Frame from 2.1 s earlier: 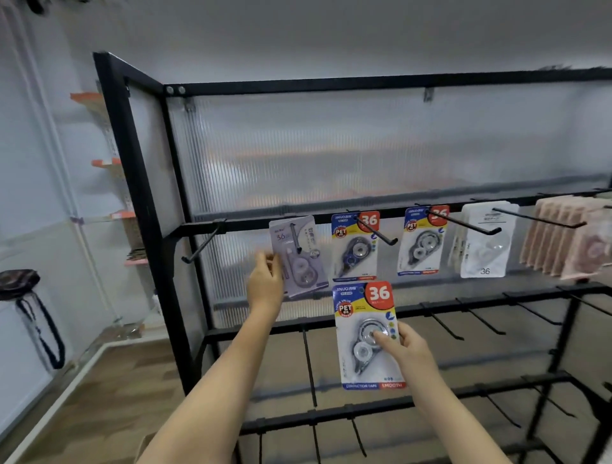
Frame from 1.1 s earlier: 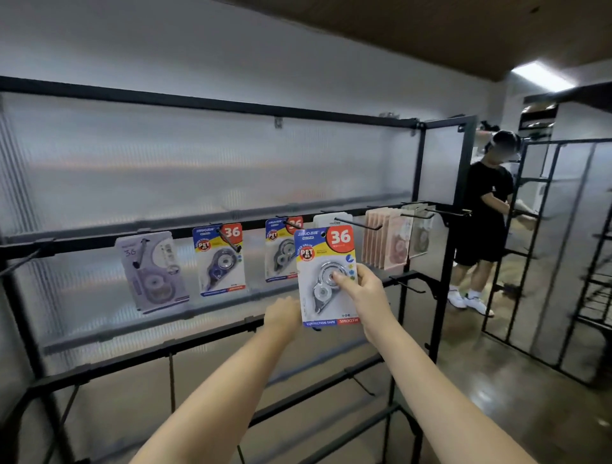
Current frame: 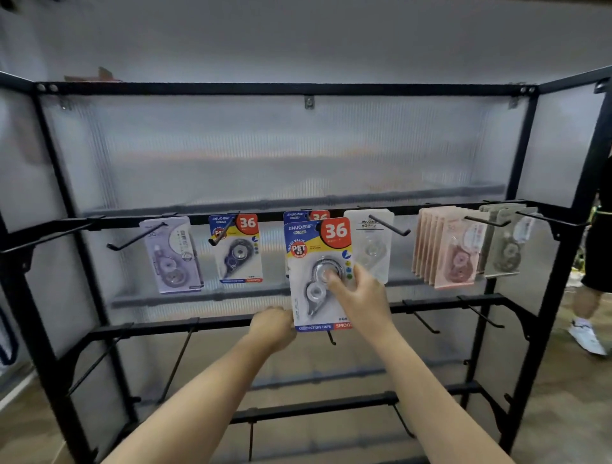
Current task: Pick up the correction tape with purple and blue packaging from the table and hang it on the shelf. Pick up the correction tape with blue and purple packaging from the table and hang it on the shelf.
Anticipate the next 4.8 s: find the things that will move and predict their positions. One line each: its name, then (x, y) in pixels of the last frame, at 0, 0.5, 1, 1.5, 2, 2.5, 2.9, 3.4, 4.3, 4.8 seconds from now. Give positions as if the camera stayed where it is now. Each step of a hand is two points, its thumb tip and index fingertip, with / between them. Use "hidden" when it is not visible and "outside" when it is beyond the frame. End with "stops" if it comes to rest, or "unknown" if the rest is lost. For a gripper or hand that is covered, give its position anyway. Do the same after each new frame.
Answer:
blue, yellow and red correction tape pack: (319, 275) (307, 246) (301, 249) stops
left hand: (293, 322)/(291, 320) (284, 316)/(277, 313) (146, 343)/(143, 333) unknown
right hand: (324, 270)/(330, 273) (311, 252)/(317, 276) (188, 342)/(191, 332) unknown

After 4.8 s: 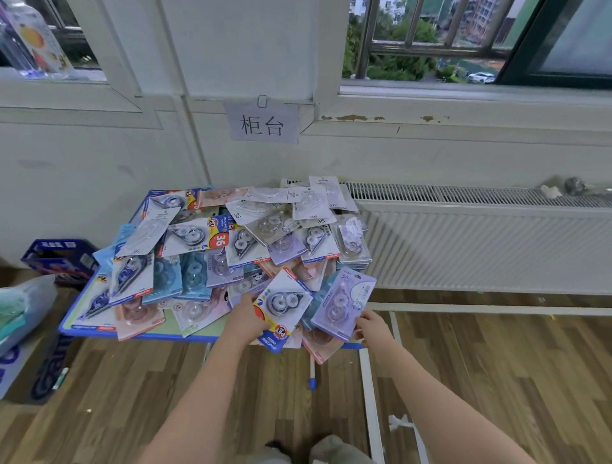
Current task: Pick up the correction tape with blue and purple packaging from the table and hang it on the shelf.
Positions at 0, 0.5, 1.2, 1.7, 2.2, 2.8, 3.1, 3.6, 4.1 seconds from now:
blue, yellow and red correction tape pack: (279, 308) (265, 288) (275, 218) (450, 274) hidden hidden hidden hidden hidden
purple correction tape pack: (343, 303) (321, 275) (318, 217) (553, 342) hidden hidden hidden hidden hidden
left hand: (270, 325)/(258, 302) (254, 261)/(228, 281) (280, 207)/(284, 206) (451, 283)/(450, 277) unknown
right hand: (358, 321)/(352, 321) (342, 287)/(335, 295) (333, 240)/(320, 242) (589, 369)/(549, 354) unknown

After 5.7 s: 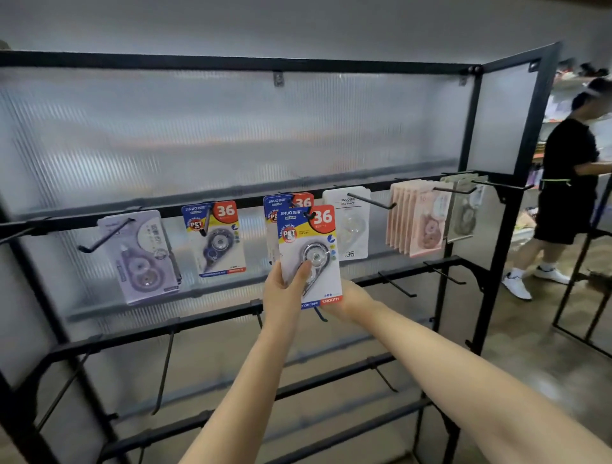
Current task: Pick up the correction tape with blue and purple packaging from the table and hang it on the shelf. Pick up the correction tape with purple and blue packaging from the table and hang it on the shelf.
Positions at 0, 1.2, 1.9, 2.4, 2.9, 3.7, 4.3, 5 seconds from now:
left hand: (309, 260)/(304, 255) outside unknown
right hand: (310, 298)/(310, 293) outside unknown

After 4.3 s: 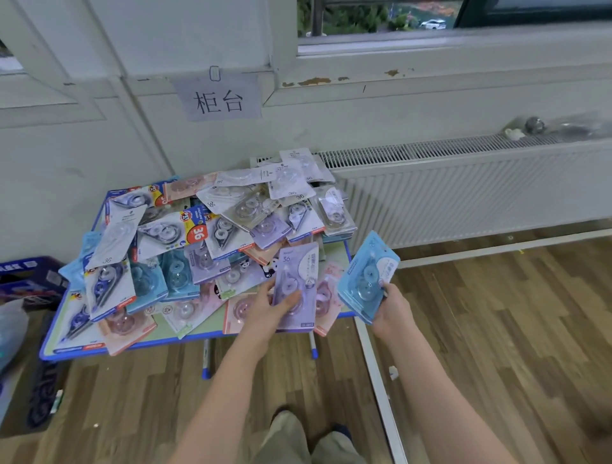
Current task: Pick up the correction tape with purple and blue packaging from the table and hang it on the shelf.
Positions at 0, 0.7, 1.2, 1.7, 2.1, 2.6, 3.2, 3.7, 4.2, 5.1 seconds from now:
purple correction tape pack: (295, 286) (378, 235) outside hidden hidden hidden hidden hidden hidden hidden
light blue correction tape pack: (368, 276) (475, 261) hidden hidden hidden hidden hidden hidden hidden hidden
left hand: (298, 291)/(281, 276) (382, 261)/(376, 247) outside unknown
right hand: (374, 282)/(363, 278) (459, 291)/(472, 266) unknown

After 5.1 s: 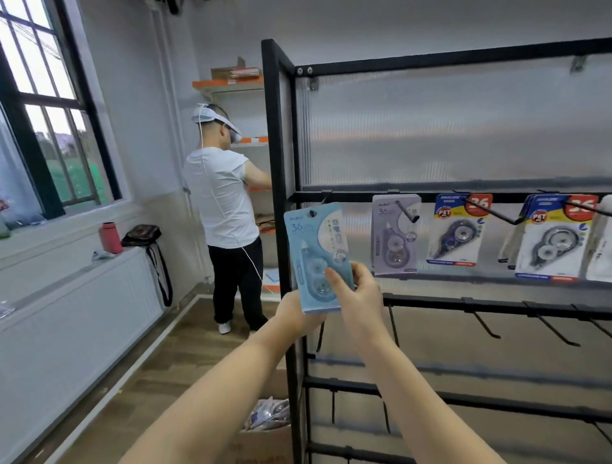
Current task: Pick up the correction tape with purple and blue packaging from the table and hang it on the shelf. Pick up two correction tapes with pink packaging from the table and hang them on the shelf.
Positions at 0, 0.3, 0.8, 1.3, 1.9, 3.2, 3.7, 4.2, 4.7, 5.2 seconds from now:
light blue correction tape pack: (320, 257) (321, 245) (328, 228) stops
left hand: (323, 315)/(316, 295) (330, 317)/(323, 306) (330, 314)/(321, 311) (268, 319)/(264, 313) outside unknown
right hand: (326, 267)/(332, 264) (330, 250)/(332, 258) (331, 246)/(340, 266) (292, 312)/(292, 302) outside unknown

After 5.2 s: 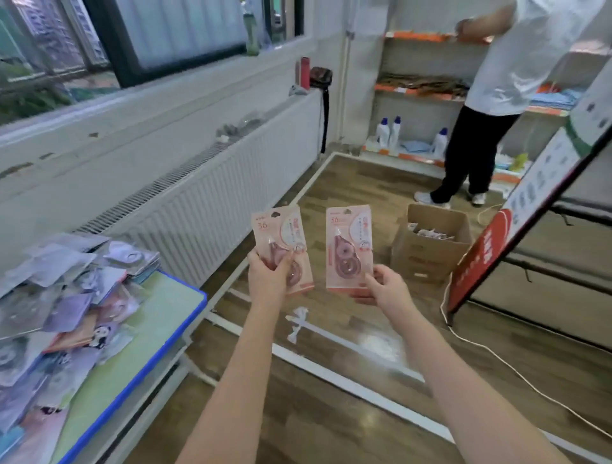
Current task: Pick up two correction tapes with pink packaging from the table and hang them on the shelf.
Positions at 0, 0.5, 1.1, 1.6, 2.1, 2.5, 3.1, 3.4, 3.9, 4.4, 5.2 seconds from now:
pink correction tape pack: (283, 250) (577, 193) outside outside outside outside outside outside outside hidden hidden
pink correction tape pack: (349, 248) outside outside outside outside outside outside outside outside outside outside
left hand: (290, 252)/(271, 254) (570, 196)/(557, 203) outside outside outside outside outside outside outside outside outside
right hand: (363, 275)/(358, 274) outside outside outside outside outside outside outside outside outside outside

